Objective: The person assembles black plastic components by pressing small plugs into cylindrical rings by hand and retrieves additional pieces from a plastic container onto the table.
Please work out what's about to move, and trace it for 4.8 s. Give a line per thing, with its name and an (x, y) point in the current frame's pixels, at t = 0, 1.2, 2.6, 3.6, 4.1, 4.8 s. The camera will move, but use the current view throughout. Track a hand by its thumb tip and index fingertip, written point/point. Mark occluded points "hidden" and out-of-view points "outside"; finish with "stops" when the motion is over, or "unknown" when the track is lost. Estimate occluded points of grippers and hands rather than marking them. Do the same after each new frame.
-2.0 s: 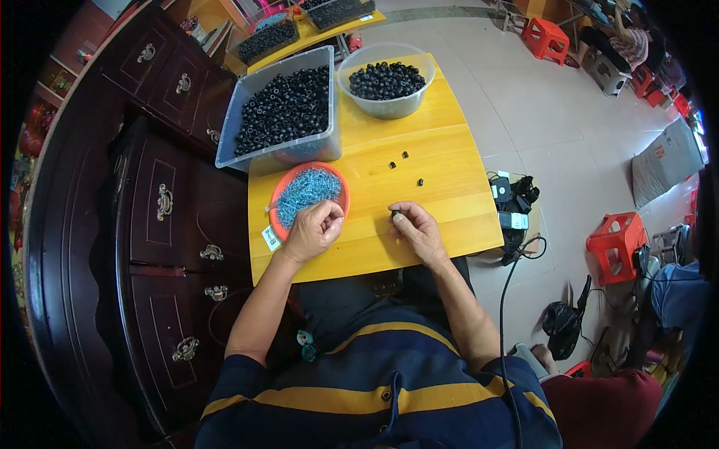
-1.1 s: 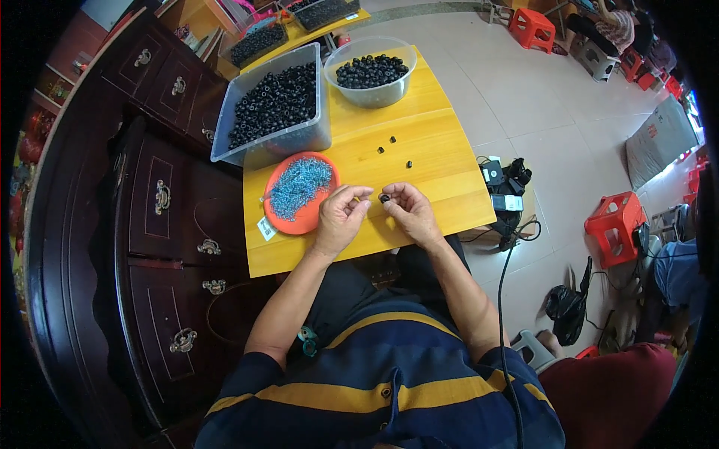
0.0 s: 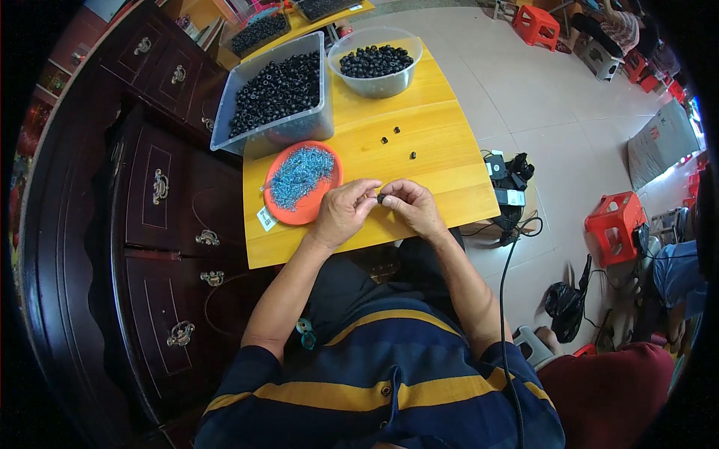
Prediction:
black cylindrical plastic ring: (382, 199) (408, 211) (396, 210) (388, 231) (385, 233) (382, 227)
small black plastic plug: (412, 155) (412, 155) (388, 212) hidden hidden hidden
left hand: (371, 199)/(375, 185) (406, 201)/(407, 192) (382, 215)/(384, 208) (384, 239)/(381, 226) (387, 242)/(387, 225) (390, 238)/(384, 219)
right hand: (384, 200)/(382, 192) (414, 208)/(406, 205) (405, 206)/(396, 203) (396, 225)/(392, 222) (395, 226)/(396, 227) (394, 220)/(392, 223)

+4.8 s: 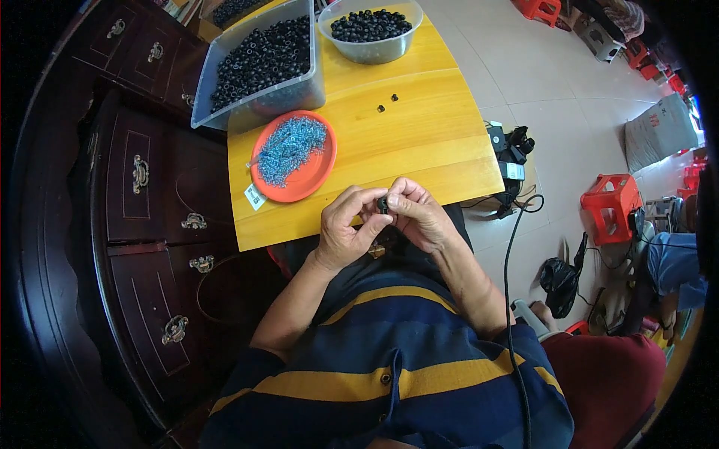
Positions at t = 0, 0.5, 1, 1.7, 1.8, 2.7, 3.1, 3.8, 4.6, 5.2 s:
black cylindrical plastic ring: (382, 204) (382, 210) (380, 196) hidden hidden (374, 196) (373, 199) (373, 202) (373, 221) (378, 230)
left hand: (391, 216)/(384, 195) (391, 217)/(385, 195) (384, 206)/(377, 188) (370, 197)/(371, 187) (369, 197)/(370, 187) (365, 202)/(362, 196) (368, 205)/(364, 199) (371, 210)/(365, 205) (380, 234)/(380, 208) (388, 246)/(386, 217)
right hand: (395, 196)/(393, 199) (394, 200)/(395, 202) (392, 187)/(389, 191) (384, 189)/(374, 188) (383, 189)/(373, 189) (386, 192)/(376, 189) (384, 195)/(373, 190) (383, 200)/(374, 191) (382, 211)/(377, 199) (387, 224)/(388, 209)

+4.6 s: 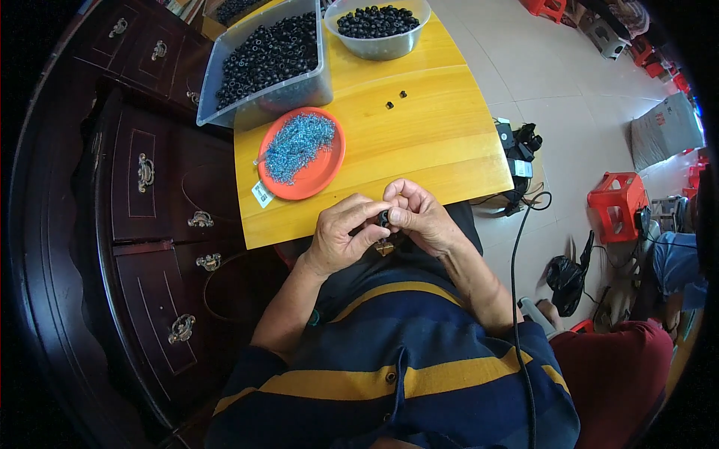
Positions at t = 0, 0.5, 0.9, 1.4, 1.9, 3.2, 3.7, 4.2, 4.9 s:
black cylindrical plastic ring: (383, 219) (389, 228) (387, 222) (396, 237) (390, 234) (395, 235) (395, 216) (389, 206) (386, 200)
left hand: (391, 232)/(391, 206) (399, 244)/(397, 215) (397, 234)/(395, 206) (403, 253)/(405, 222) (401, 246)/(399, 218) (409, 243)/(407, 216) (404, 226)/(403, 202) (396, 216)/(392, 196) (381, 203)/(379, 195)
right hand: (392, 209)/(387, 197) (398, 222)/(399, 207) (398, 213)/(396, 199) (407, 232)/(400, 210) (399, 227)/(395, 209) (404, 228)/(397, 210) (402, 205)/(398, 195) (397, 200)/(385, 186) (397, 198)/(392, 194)

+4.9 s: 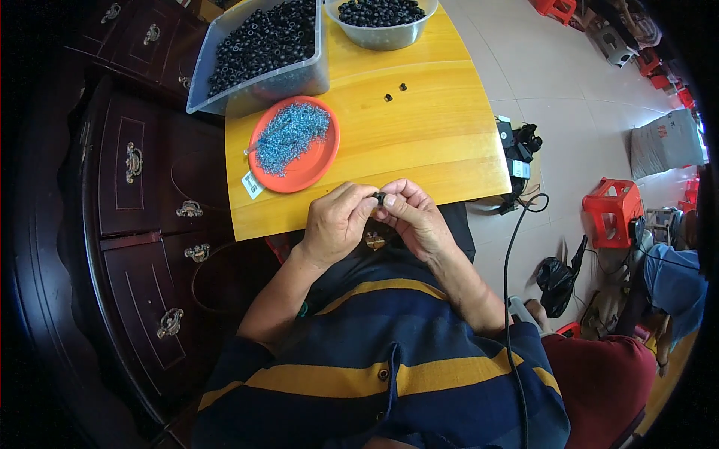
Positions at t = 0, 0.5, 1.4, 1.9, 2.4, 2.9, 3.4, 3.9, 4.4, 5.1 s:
left hand: (375, 202)/(374, 193) (377, 199)/(365, 208) (378, 198)/(367, 202) (381, 208)/(380, 176) (380, 210)/(382, 178) (383, 212)/(385, 182) (385, 211)/(385, 185) (389, 211)/(387, 186) (385, 207)/(386, 184) (383, 205)/(388, 184)
right hand: (392, 197)/(387, 191) (381, 210)/(376, 212) (377, 208)/(375, 214) (387, 199)/(376, 201) (390, 197)/(378, 202) (392, 198)/(379, 202) (392, 198)/(381, 201) (395, 197)/(376, 208) (395, 197)/(376, 202) (399, 194)/(377, 193)

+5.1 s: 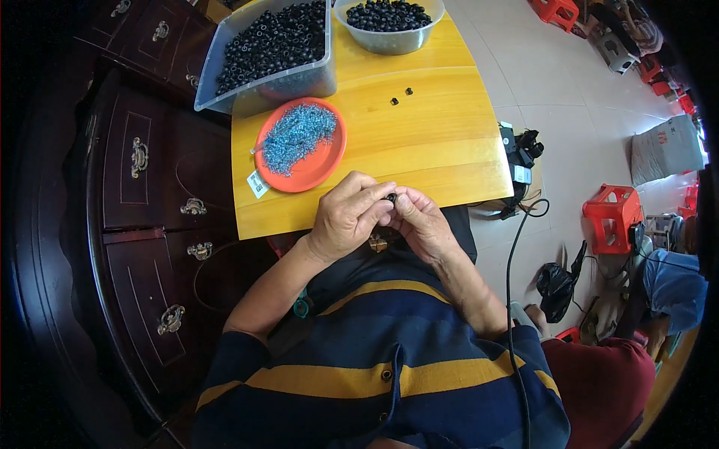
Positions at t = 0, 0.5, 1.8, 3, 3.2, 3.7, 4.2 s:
black cylindrical plastic ring: (391, 200) (393, 199) (428, 181) (410, 189) (401, 199) (393, 214) (388, 220)
small black plastic plug: hidden (381, 198) (402, 128) (396, 125) stops
small black plastic plug: (394, 101) (394, 101) (394, 101) (382, 175) (381, 195) (386, 218) hidden
left hand: (387, 206)/(393, 185) (375, 200)/(377, 193) (399, 130)/(397, 118) (377, 180)/(381, 172) (377, 200)/(378, 190) (382, 224)/(383, 213) (379, 225)/(380, 217)
right hand: (404, 195)/(381, 194) (407, 194)/(386, 192) (438, 180)/(424, 173) (423, 186)/(407, 182) (413, 195)/(398, 191) (406, 210)/(392, 207) (397, 216)/(386, 212)

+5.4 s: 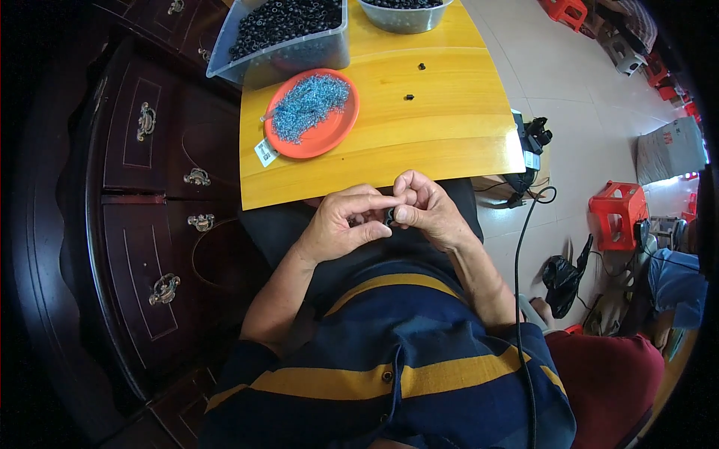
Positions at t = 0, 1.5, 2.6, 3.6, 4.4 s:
black cylindrical plastic ring: (390, 216) (373, 219) (374, 201) hidden hidden
left hand: (391, 233)/(399, 203) (382, 226)/(384, 209) (382, 210)/(379, 188) (370, 186)/(367, 180) (374, 185)/(371, 179)
right hand: (400, 208)/(397, 191) (396, 205)/(391, 201) (384, 194)/(371, 204) outside (295, 49)/(303, 31)

